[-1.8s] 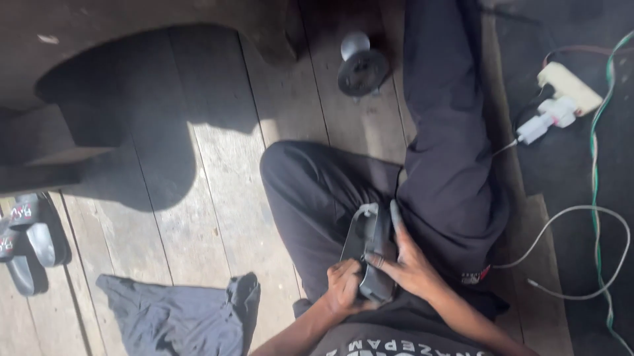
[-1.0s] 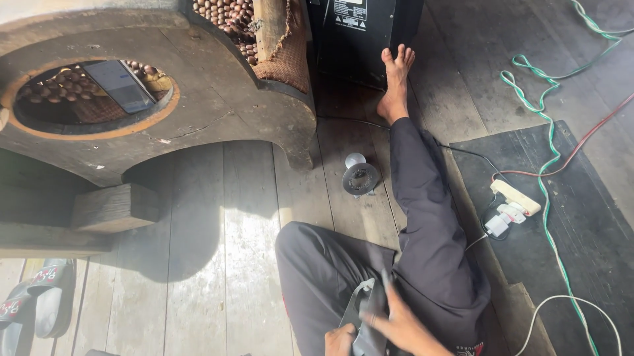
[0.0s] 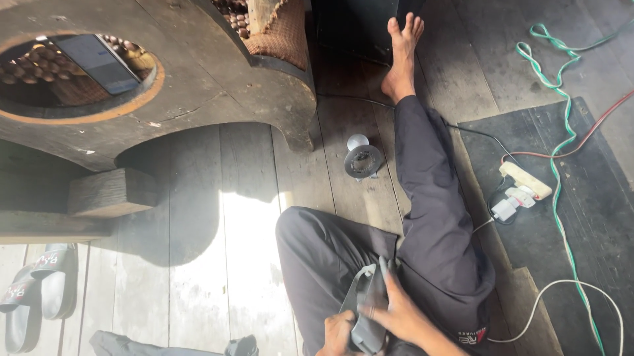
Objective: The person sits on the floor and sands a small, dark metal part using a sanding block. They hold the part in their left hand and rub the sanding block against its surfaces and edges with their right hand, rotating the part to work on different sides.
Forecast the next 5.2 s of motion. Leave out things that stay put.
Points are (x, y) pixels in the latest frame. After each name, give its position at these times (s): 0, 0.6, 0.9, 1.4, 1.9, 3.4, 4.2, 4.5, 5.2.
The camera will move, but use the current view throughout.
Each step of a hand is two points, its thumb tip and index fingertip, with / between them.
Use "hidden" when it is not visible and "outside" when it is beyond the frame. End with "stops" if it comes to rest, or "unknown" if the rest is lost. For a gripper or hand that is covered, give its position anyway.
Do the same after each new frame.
small dark sandpaper piece: hidden (378, 279) (376, 290) (366, 317) (367, 329) (373, 343) (372, 343) (369, 337) (358, 326)
left hand: (384, 344)/(348, 340) (379, 355)/(355, 339) outside/(343, 348) (383, 355)/(344, 345) outside/(345, 342) (360, 337)/(346, 348) outside/(344, 349) outside/(347, 350) (365, 347)/(347, 347)
right hand: (357, 308)/(383, 254) (376, 277)/(400, 237) (370, 288)/(400, 244) (360, 319)/(383, 272) (362, 336)/(387, 283) (370, 350)/(390, 286) (368, 355)/(390, 285) (364, 347)/(389, 280) (351, 337)/(379, 271)

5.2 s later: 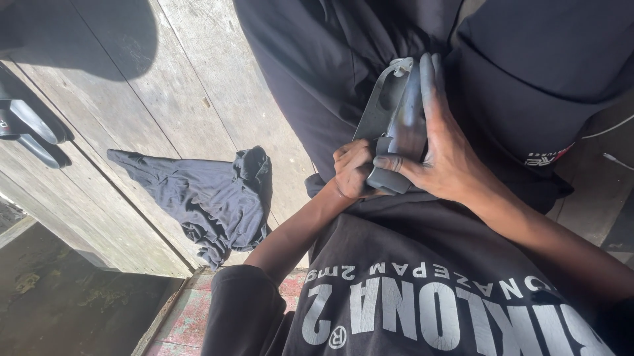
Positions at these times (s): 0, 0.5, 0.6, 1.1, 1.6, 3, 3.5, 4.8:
dark gray metal housing: (394, 125) (391, 123) (389, 122) (385, 118) (392, 106) (390, 112) (390, 107) (394, 105)
small dark sandpaper piece: (383, 152) (377, 139) (386, 142) (384, 145) (375, 145) (390, 154) (384, 137) (389, 135)
left hand: (392, 179)/(366, 174) (397, 175)/(363, 168) (405, 174)/(360, 169) (402, 170)/(350, 150) (392, 166)/(365, 156) (393, 189)/(359, 141) (392, 178)/(361, 137) (400, 160)/(369, 135)
right hand: (373, 166)/(430, 60) (373, 152)/(401, 69) (379, 157)/(412, 91) (383, 162)/(382, 148) (376, 174)/(379, 148) (379, 176)/(393, 167) (372, 165)/(397, 159) (379, 156)/(411, 153)

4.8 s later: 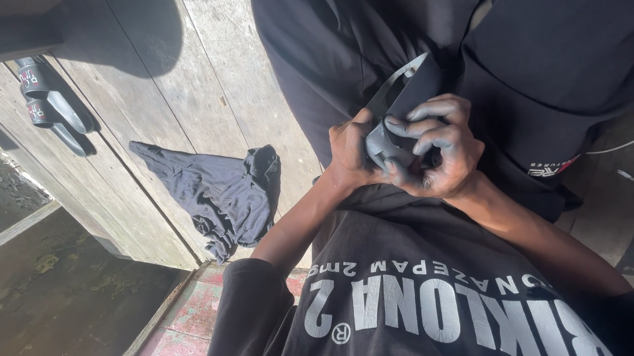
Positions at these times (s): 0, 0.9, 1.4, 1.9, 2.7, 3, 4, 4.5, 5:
dark gray metal housing: (402, 109) (403, 110) (397, 109) (398, 103) (409, 121) (410, 122) (400, 128) (385, 135) (405, 131)
small dark sandpaper piece: (394, 136) (406, 147) (402, 142) (389, 126) (462, 118) (419, 150) (402, 143) (401, 109) (428, 81)
left hand: (405, 162)/(376, 137) (399, 159)/(375, 139) (391, 155)/(369, 125) (394, 148)/(371, 126) (400, 137)/(382, 132) (422, 163)/(382, 144) (404, 161)/(379, 151) (350, 148)/(383, 135) (425, 166)/(378, 166)
right hand: (384, 156)/(415, 155) (389, 157)/(429, 167) (381, 151)/(426, 158) (379, 140)/(408, 147) (476, 125)/(480, 111) (460, 156)/(428, 156) (438, 156)/(401, 143) (434, 142)/(395, 116) (456, 131)/(421, 89)

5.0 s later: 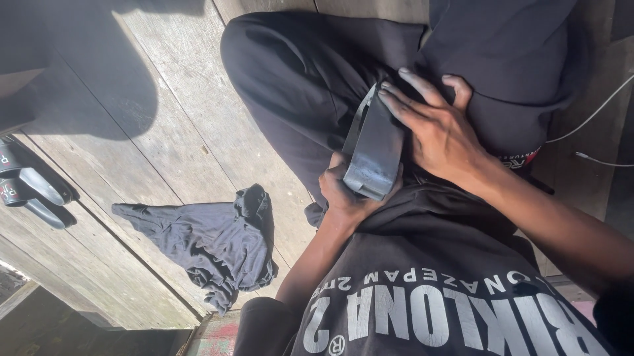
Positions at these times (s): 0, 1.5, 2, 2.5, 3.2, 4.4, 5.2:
dark gray metal housing: (374, 141) (380, 140) (379, 138) (373, 134) (371, 132) (362, 112) (369, 103)
small dark sandpaper piece: (384, 92) (388, 104) (385, 92) (370, 148) (377, 80) (356, 137) (376, 36)
left hand: (399, 171)/(356, 179) (407, 164)/(362, 166) (406, 167)/(355, 158) (406, 170)/(349, 160) (400, 154)/(347, 155) (387, 125)/(342, 128) (395, 131)/(348, 134)
right hand: (420, 133)/(379, 100) (418, 137)/(381, 120) (412, 129)/(379, 102) (412, 156)/(368, 146) (397, 108)/(372, 82) (399, 138)/(355, 148) (411, 60)/(370, 50)

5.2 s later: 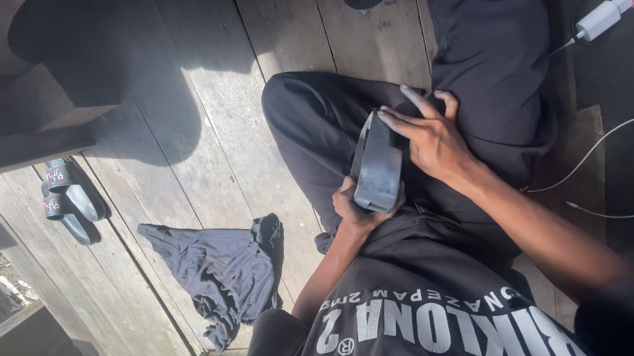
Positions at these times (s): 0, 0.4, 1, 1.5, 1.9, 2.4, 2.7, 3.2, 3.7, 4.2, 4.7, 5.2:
dark gray metal housing: (377, 162) (384, 165) (387, 163) (386, 160) (391, 160) (388, 161) (385, 158) (386, 160) (382, 161) stops
small dark sandpaper piece: (384, 113) (380, 134) (386, 115) (381, 167) (390, 111) (390, 111) (392, 158) (391, 140) (381, 135) (375, 160) (381, 125) (382, 123)
left hand: (399, 187)/(359, 186) (400, 192)/(369, 192) (405, 198)/(373, 195) (402, 196)/(375, 194) (407, 195)/(380, 195) (406, 196)/(380, 197) (407, 196)/(381, 196) (404, 193)/(375, 195) (402, 189)/(367, 188) (399, 191)/(368, 189) (392, 190)/(367, 191) (400, 186)/(362, 187)
right hand: (413, 132)/(380, 122) (412, 146)/(378, 141) (418, 141)/(382, 129) (429, 188)/(381, 171) (423, 135)/(388, 119) (425, 142)/(387, 122) (435, 182)/(388, 164) (433, 177)/(384, 148) (422, 168)/(377, 139) (427, 178)/(378, 167) (422, 158)/(381, 143) (418, 152)/(377, 136)

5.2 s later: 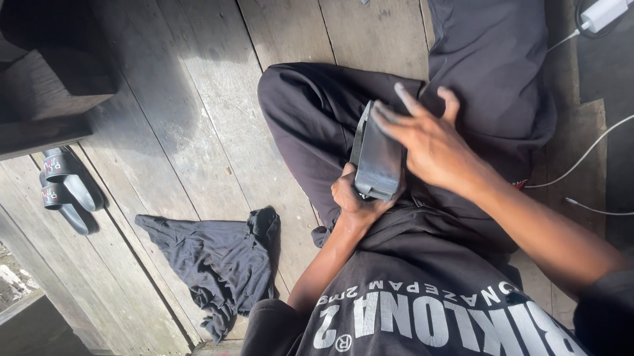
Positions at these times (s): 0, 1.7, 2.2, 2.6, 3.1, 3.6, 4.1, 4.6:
dark gray metal housing: (377, 151) (358, 152) (362, 156) (361, 155) (371, 156) (367, 153) (370, 148) (373, 153)
small dark sandpaper piece: (379, 112) (352, 175) (372, 137) (368, 128) (373, 139) (362, 132) (364, 134) (377, 109)
left hand: (398, 178)/(359, 178) (341, 172)/(324, 178) (387, 176)/(334, 179) (381, 174)/(341, 181) (392, 179)/(343, 177) (387, 183)/(348, 180) (389, 180)/(352, 174) (393, 179)/(360, 174)
right hand: (417, 142)/(374, 125) (403, 178)/(349, 172) (409, 150)/(367, 139) (409, 146)/(362, 135) (403, 147)/(359, 136) (403, 147)/(363, 150) (403, 149)/(361, 142) (411, 134)/(370, 116)

